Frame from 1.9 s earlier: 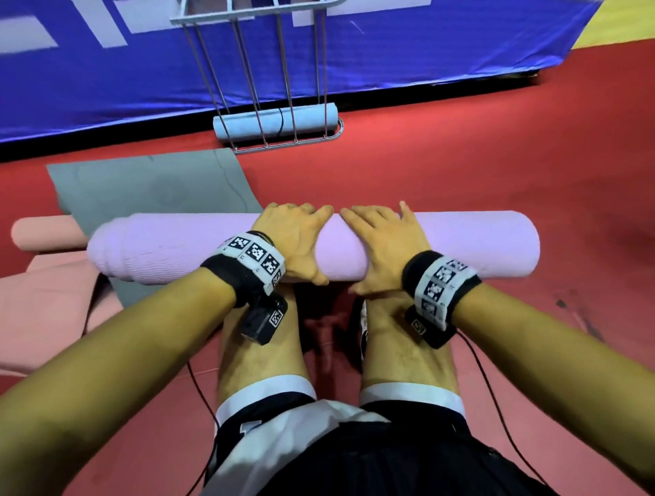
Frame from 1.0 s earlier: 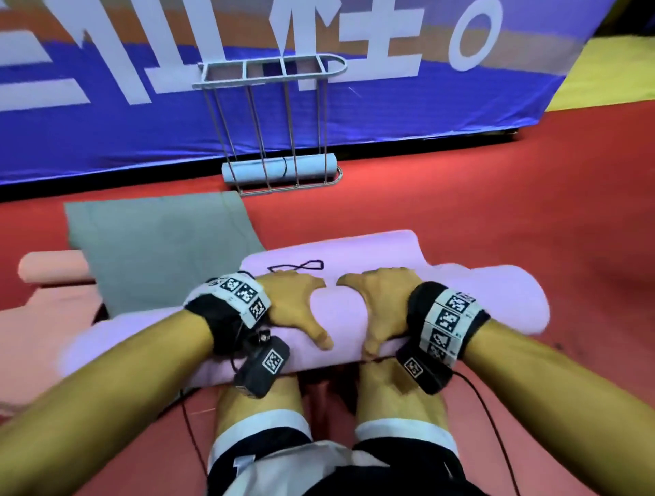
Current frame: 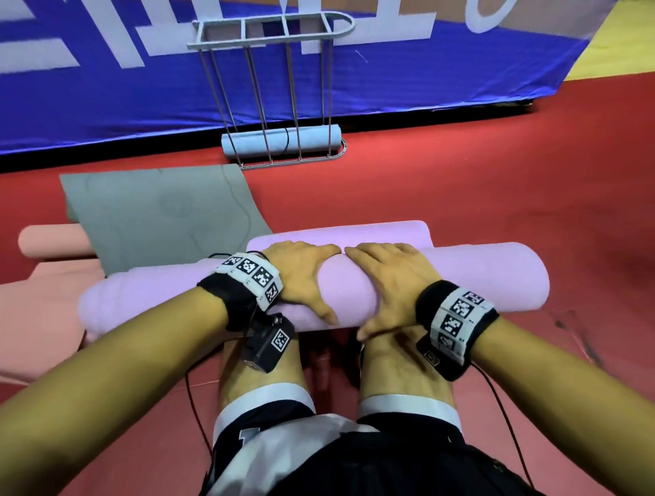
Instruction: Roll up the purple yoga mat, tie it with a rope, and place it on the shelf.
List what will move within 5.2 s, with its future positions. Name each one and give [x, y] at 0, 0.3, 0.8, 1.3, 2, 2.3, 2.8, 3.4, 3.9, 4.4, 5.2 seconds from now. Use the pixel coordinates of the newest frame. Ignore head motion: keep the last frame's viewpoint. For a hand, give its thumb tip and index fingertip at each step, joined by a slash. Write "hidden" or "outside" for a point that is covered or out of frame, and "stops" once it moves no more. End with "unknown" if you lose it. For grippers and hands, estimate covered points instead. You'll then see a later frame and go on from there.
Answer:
purple yoga mat: [317, 288] [318, 278] [312, 261] [312, 250] [305, 275] [309, 266] [308, 255] [313, 243] [317, 212] [349, 80] [299, 120]
left hand: [339, 322]/[340, 265] [340, 302]/[336, 256] [327, 297]/[325, 240] [326, 294]/[327, 217] [311, 314]/[315, 252] [317, 305]/[321, 253] [326, 287]/[321, 237] [315, 286]/[327, 211] [314, 241]/[313, 173] [316, 122]/[297, 41] [282, 165]/[297, 68]
right hand: [356, 338]/[349, 251] [346, 319]/[350, 252] [337, 293]/[340, 228] [346, 286]/[337, 218] [369, 316]/[358, 242] [366, 306]/[357, 248] [350, 304]/[340, 222] [348, 270]/[332, 211] [340, 238]/[356, 172] [333, 119]/[358, 8] [374, 175]/[365, 77]

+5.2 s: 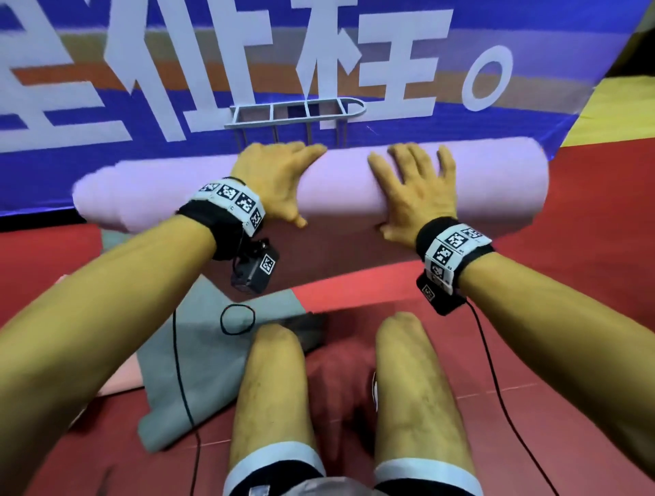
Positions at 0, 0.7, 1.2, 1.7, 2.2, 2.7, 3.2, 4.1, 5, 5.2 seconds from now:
purple yoga mat: [322, 194] [338, 330] [342, 330] [345, 331] [342, 335] [340, 331] [335, 316] [334, 303] [332, 301] [334, 331]
black rope loop: [319, 285] [319, 285] hidden hidden hidden [335, 296] [344, 285] [334, 441] stops
left hand: [307, 231]/[322, 155] [335, 373]/[345, 306] [345, 368]/[353, 307] [345, 293]/[324, 306] [335, 303]/[332, 320] [344, 324]/[367, 305] [350, 365]/[351, 287] [318, 305]/[321, 267] [325, 335]/[334, 270] [327, 358]/[333, 309]
right hand: [386, 238]/[378, 162] [411, 356]/[381, 294] [405, 367]/[385, 296] [407, 374]/[386, 300] [400, 378]/[383, 305] [404, 372]/[383, 298] [378, 369]/[374, 284] [376, 337]/[366, 270] [387, 326]/[357, 267] [394, 369]/[366, 287]

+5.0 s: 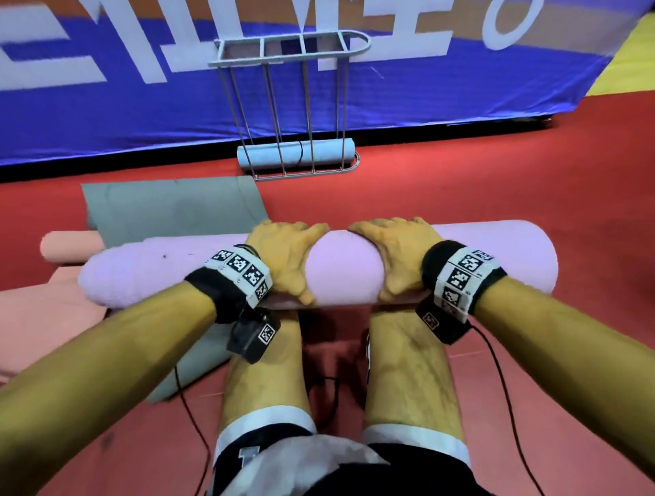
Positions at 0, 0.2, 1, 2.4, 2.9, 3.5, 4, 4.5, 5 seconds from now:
purple yoga mat: [322, 267] [324, 299] [322, 279] [345, 114] [395, 109] [345, 191] [347, 224] [349, 224] [349, 249]
left hand: [313, 303]/[325, 232] [315, 328]/[323, 275] [342, 304]/[331, 240] [349, 138]/[297, 73] [394, 147]/[382, 70] [333, 243]/[321, 194] [344, 237]/[326, 189] [333, 121]/[344, 154] [325, 169]/[334, 186]
right hand: [381, 294]/[351, 230] [386, 339]/[360, 252] [364, 306]/[357, 242] [334, 123]/[371, 117] [392, 129]/[407, 122] [337, 261]/[354, 209] [351, 242]/[374, 186] [370, 171]/[390, 128] [366, 202]/[382, 174]

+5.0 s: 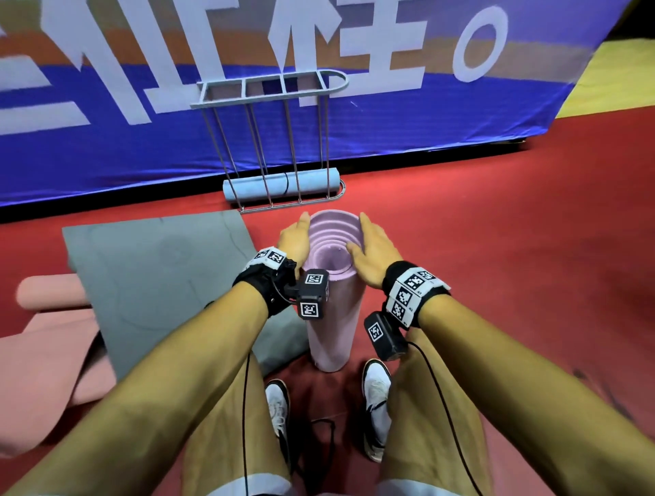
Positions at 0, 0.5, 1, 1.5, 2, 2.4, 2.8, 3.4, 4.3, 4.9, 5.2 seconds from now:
purple yoga mat: [335, 291] [341, 294] [353, 308] [355, 311] [349, 311] [320, 318] [312, 335] [316, 326] [278, 365] [281, 382] [282, 380]
left hand: [306, 213]/[316, 228] [309, 219]/[309, 229] [325, 237]/[324, 246] [339, 250]/[336, 256] [356, 315]/[331, 260] [317, 258]/[281, 231] [318, 343]/[274, 277] [332, 347]/[268, 288] [293, 382]/[258, 356] [297, 393]/[268, 367] [301, 392]/[267, 368]
right hand: [348, 244]/[363, 214] [365, 251]/[368, 216] [359, 268]/[372, 228] [374, 263]/[383, 236] [360, 252]/[380, 246] [311, 345]/[353, 272] [302, 330]/[351, 275] [322, 313]/[347, 289] [312, 425]/[300, 402] [313, 421]/[312, 418] [314, 411]/[317, 410]

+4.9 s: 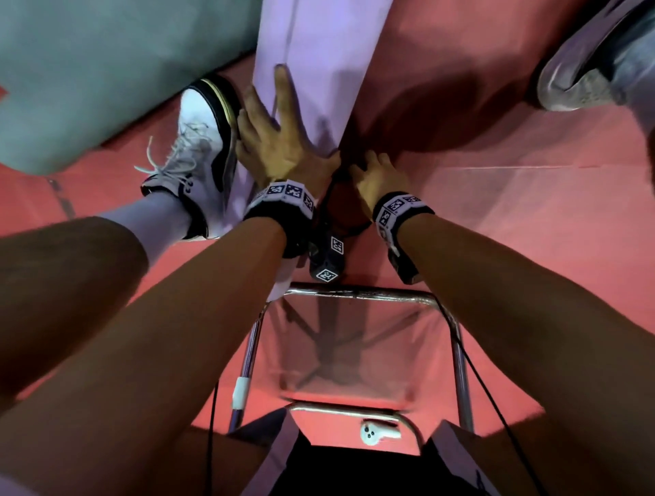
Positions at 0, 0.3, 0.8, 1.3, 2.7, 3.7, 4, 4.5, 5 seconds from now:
purple yoga mat: [302, 118] [304, 113] [302, 95] hidden hidden hidden hidden hidden hidden
black rope loop: [348, 208] [347, 206] [440, 61] hidden hidden hidden hidden hidden hidden
left hand: [334, 146]/[270, 76] [342, 146]/[267, 77] [337, 157]/[215, 43] unknown
right hand: [357, 179]/[355, 166] [360, 161]/[365, 154] [423, 72]/[418, 62] unknown

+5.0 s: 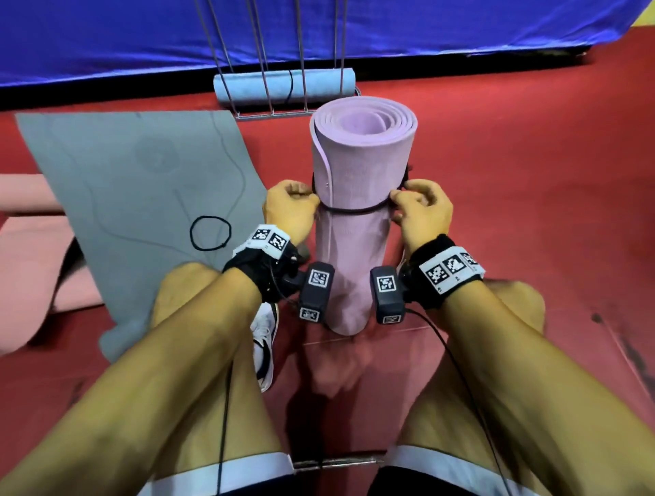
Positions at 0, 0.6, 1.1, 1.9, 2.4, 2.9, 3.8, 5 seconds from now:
purple yoga mat: [356, 215] [359, 212] [355, 216] [349, 215] [342, 213] [335, 208] [250, 161] [310, 108]
black rope loop: [355, 210] [360, 217] [356, 232] [348, 257] [346, 265] [349, 262] [284, 172] [246, 17]
left hand: [316, 196]/[313, 191] [316, 186]/[316, 193] [314, 216]/[314, 221] [309, 254]/[308, 256] [318, 248]/[313, 224] [348, 243]/[298, 206] [217, 128]/[167, 165] [254, 71]/[255, 80]
right hand: [391, 194]/[400, 190] [406, 178]/[406, 190] [395, 217]/[393, 224] [383, 246]/[384, 263] [377, 253]/[378, 263] [366, 242]/[369, 206] [308, 271]/[327, 175] [340, 200]/[307, 18]

